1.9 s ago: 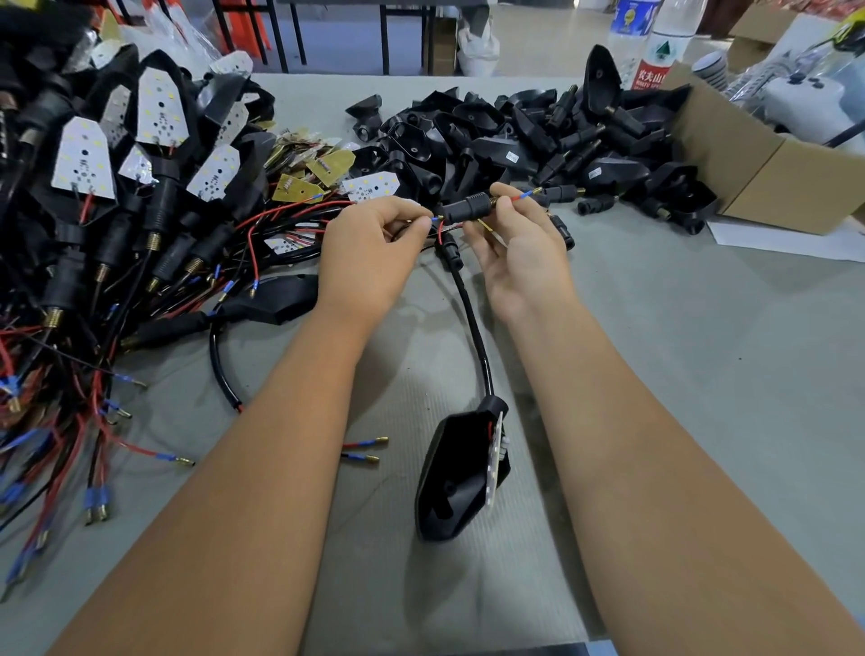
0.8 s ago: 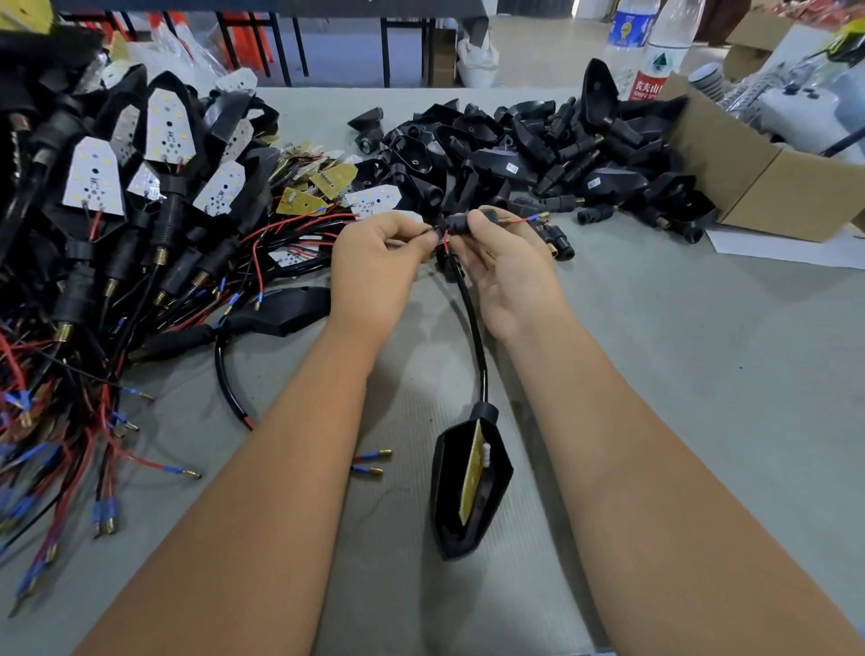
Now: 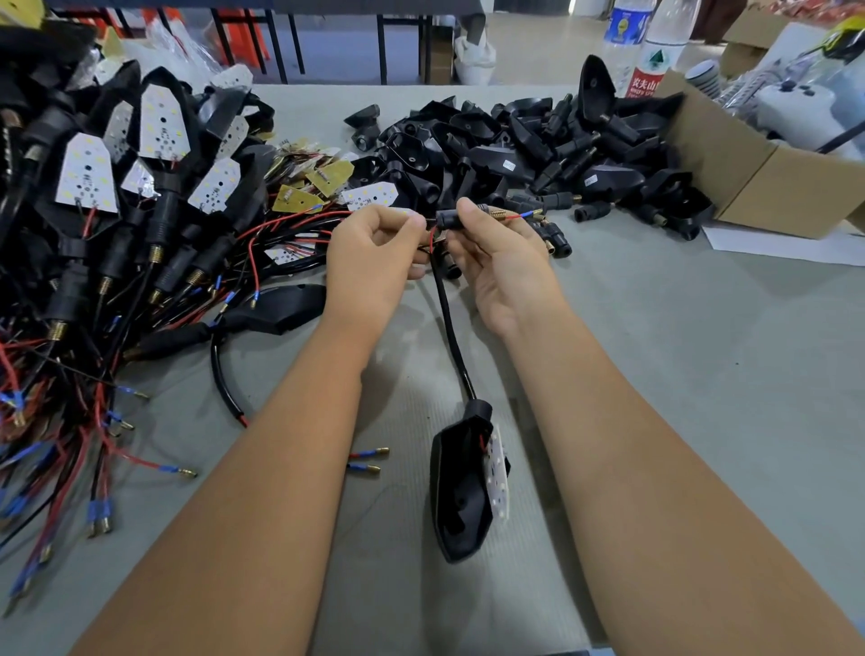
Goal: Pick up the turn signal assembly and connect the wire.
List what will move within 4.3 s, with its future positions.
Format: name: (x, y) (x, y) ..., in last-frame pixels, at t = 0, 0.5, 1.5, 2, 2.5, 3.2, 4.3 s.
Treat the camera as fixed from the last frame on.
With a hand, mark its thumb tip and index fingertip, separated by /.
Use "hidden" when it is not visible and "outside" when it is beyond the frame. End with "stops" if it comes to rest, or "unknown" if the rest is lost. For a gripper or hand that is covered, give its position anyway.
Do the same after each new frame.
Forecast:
black turn signal assembly with LED board and cable: (468, 484) (470, 485) (459, 464) (415, 450) (404, 445) (406, 444) (401, 390)
black rubber mounting stem: (456, 219) (457, 220) (480, 224) (470, 234) (463, 237) (456, 230) (451, 247)
left hand: (415, 222)/(420, 227) (418, 225)/(419, 223) (439, 248)/(434, 226) (435, 248)/(442, 240) (413, 216)/(439, 225) (443, 226)/(449, 258) (444, 246)/(450, 281)
right hand: (457, 206)/(468, 209) (456, 207)/(472, 214) (507, 203)/(491, 200) (540, 201)/(509, 211) (477, 193)/(460, 222) (473, 199)/(438, 222) (472, 206)/(456, 217)

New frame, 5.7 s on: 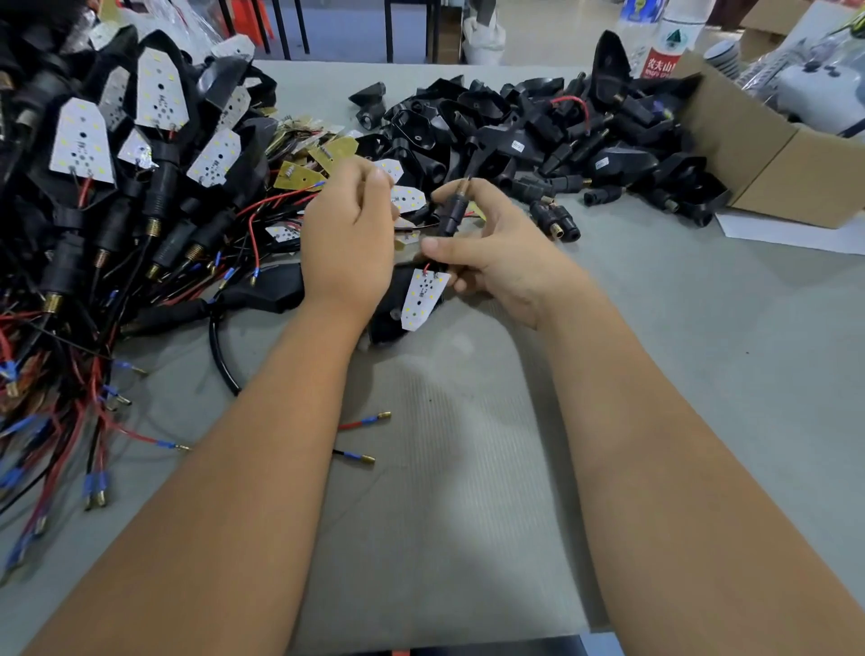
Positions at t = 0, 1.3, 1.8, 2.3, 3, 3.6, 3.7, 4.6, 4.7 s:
black turn signal assembly with LED board and cable: (409, 298) (431, 217) (380, 169) (249, 94) (4, 36) hidden hidden hidden hidden
black rubber mounting stem: (451, 215) (525, 189) (470, 170) (317, 158) hidden hidden hidden hidden hidden
LED board with red and black wires: hidden hidden hidden hidden (489, 210) (489, 210) (489, 210) (494, 183) (498, 182)
left hand: (372, 172)/(392, 193) (424, 202)/(425, 203) (340, 165)/(350, 159) (229, 65)/(236, 55) (38, 42)/(70, 53) (398, 190)/(402, 169) (411, 237)/(402, 196) (399, 200)/(410, 200) (392, 196)/(403, 192)
right hand: (421, 249)/(432, 205) (488, 187)/(521, 180) (489, 172)/(485, 155) (333, 191)/(340, 187) (58, 152)/(11, 85) (431, 249)/(426, 215) (440, 244)/(435, 215) (508, 180)/(505, 173) (516, 181)/(520, 169)

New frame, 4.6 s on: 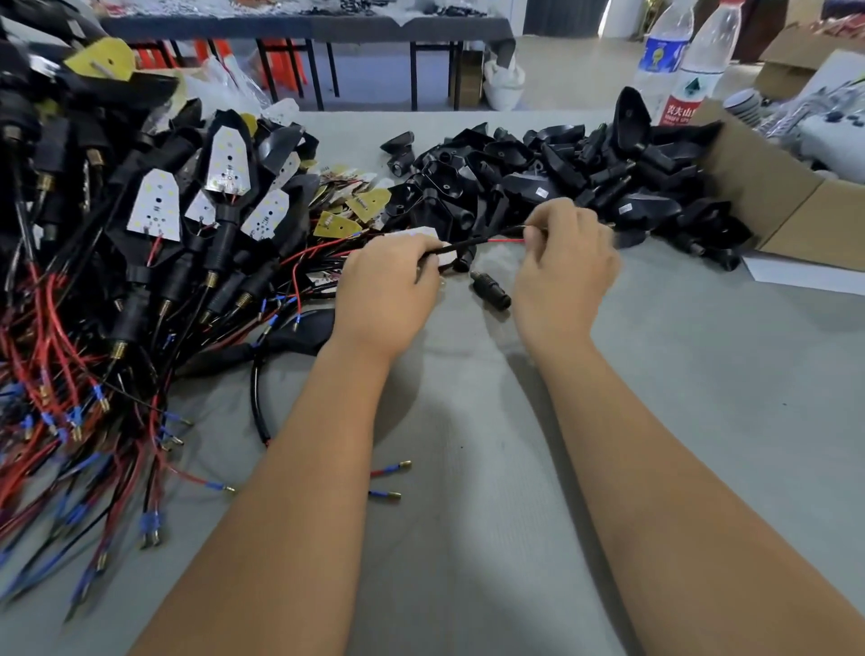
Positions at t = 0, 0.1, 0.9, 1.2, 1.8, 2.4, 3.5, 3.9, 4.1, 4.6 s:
LED board with red and black wires: (520, 233) (525, 232) (654, 278) (700, 246) (811, 189) (574, 157) (670, 219) (747, 269) (705, 305) (717, 305)
black turn signal housing: hidden hidden hidden hidden hidden hidden (476, 216) (482, 238) (474, 232) (453, 226)
left hand: (431, 251)/(441, 250) (425, 247)/(434, 242) (443, 238)/(425, 294) (451, 250)/(423, 293) (478, 268)/(479, 277) (476, 272)/(476, 282) (471, 247)/(479, 258) (457, 245)/(451, 257) (444, 237)/(443, 253) (427, 233)/(418, 236)
right hand: (535, 232)/(531, 226) (543, 233)/(546, 222) (564, 222)/(537, 241) (642, 219)/(613, 228) (571, 217)/(549, 227) (537, 231)/(523, 243) (485, 238)/(482, 280) (535, 219)/(496, 250) (514, 228)/(503, 248) (467, 260)/(463, 265)

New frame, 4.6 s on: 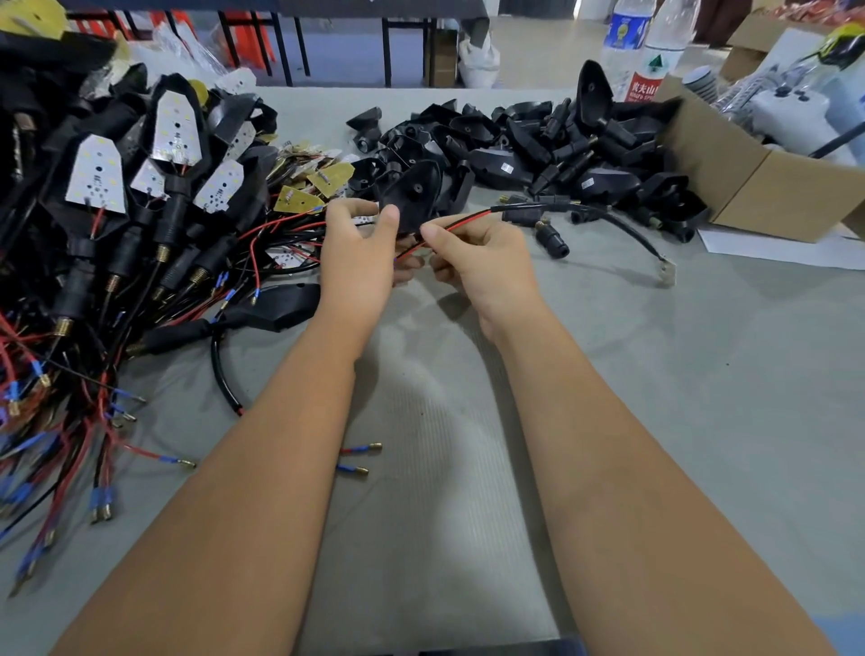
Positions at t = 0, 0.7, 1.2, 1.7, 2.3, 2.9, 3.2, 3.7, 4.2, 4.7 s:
LED board with red and black wires: (666, 272) (682, 256) (685, 256) (676, 254) (648, 254) (614, 257) (617, 255) (593, 248) (583, 250) (550, 234)
black turn signal housing: (412, 197) (448, 197) (468, 203) (458, 210) (461, 198) (423, 196) (432, 207) (424, 197) (446, 210) (442, 199)
left hand: (387, 205)/(377, 208) (401, 216)/(409, 198) (416, 216)/(419, 201) (421, 217)/(410, 192) (441, 200)/(452, 166) (332, 187)/(388, 188) (374, 190)/(409, 199) (337, 185)/(379, 190) (399, 197)/(412, 188) (387, 189)/(416, 184)
right hand: (427, 232)/(422, 236) (477, 205)/(473, 204) (488, 217)/(487, 214) (459, 217)/(457, 214) (459, 207)/(445, 208) (516, 205)/(500, 217) (503, 209)/(495, 208) (517, 205)/(500, 221) (463, 203)/(460, 214) (472, 200)/(467, 206)

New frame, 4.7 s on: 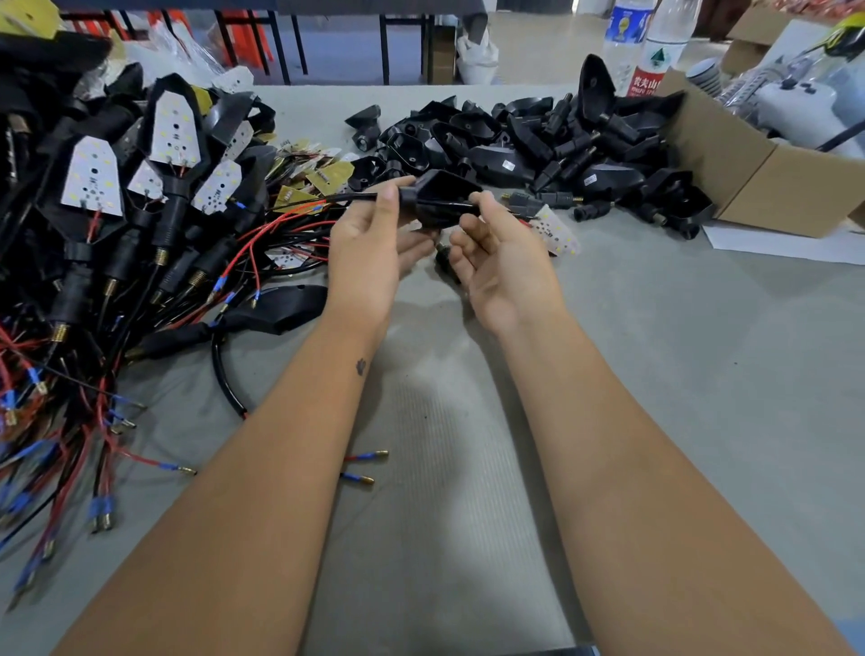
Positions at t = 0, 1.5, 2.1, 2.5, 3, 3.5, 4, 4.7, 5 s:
LED board with red and black wires: (553, 233) (448, 219) (420, 240) (449, 334) (472, 334) (488, 392) (484, 413) (477, 473) (479, 472)
black turn signal housing: (443, 199) (438, 214) (421, 241) (447, 332) (473, 334) (484, 376) (475, 411) (473, 470) (475, 470)
black rubber mounting stem: (447, 264) (447, 264) hidden hidden hidden hidden hidden (448, 259) (461, 239)
left hand: (387, 189)/(417, 184) (381, 191)/(412, 217) (357, 193)/(388, 211) (465, 245)/(470, 275) (449, 221)/(456, 272) (308, 194)/(346, 180) (372, 209)/(397, 196) (406, 225)/(425, 223) (409, 222)/(425, 233)
right hand: (474, 200)/(469, 206) (457, 214)/(465, 214) (426, 237)/(437, 229) (443, 208)/(427, 226) (464, 208)/(453, 211) (414, 287)/(418, 297) (423, 273)/(424, 294) (455, 262)/(457, 249) (463, 243)/(462, 220)

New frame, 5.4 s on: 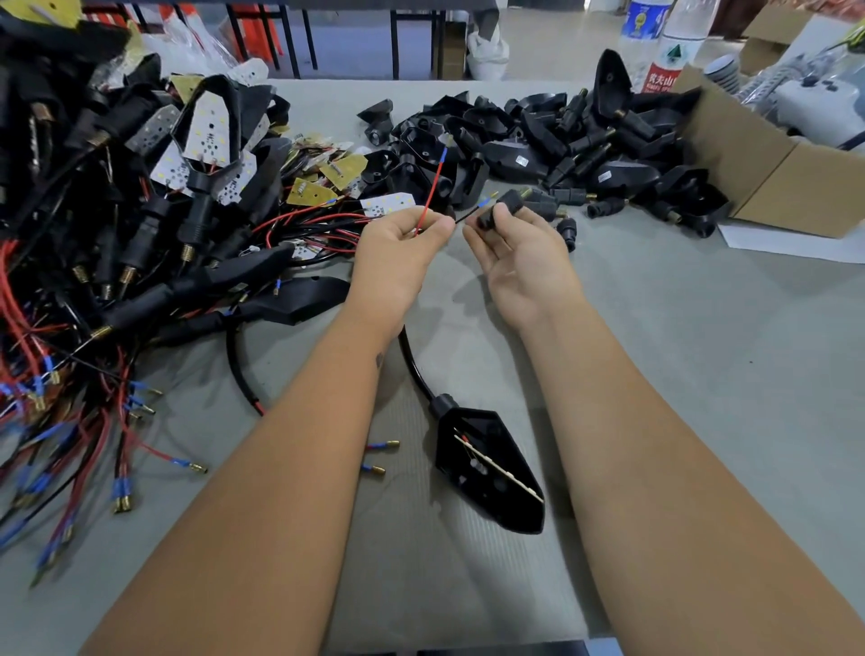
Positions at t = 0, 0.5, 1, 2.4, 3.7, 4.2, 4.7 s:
LED board with red and black wires: (495, 468) (495, 467) (496, 467) (497, 470) (478, 498) (484, 504) (486, 501)
black turn signal housing: (489, 467) (487, 466) (488, 464) (490, 467) (485, 494) (491, 499) (493, 495)
black rubber mounting stem: (501, 210) (524, 207) (527, 201) (449, 222) (479, 218) stops
left hand: (448, 221)/(452, 232) (459, 229)/(460, 244) (453, 230)/(451, 247) (421, 209)/(438, 255) (425, 233)/(440, 226) (426, 233)/(441, 234) (429, 236)/(442, 237)
right hand: (489, 210)/(496, 211) (520, 202)/(502, 198) (515, 198)/(521, 203) (468, 207)/(475, 198) (508, 213)/(513, 214) stops

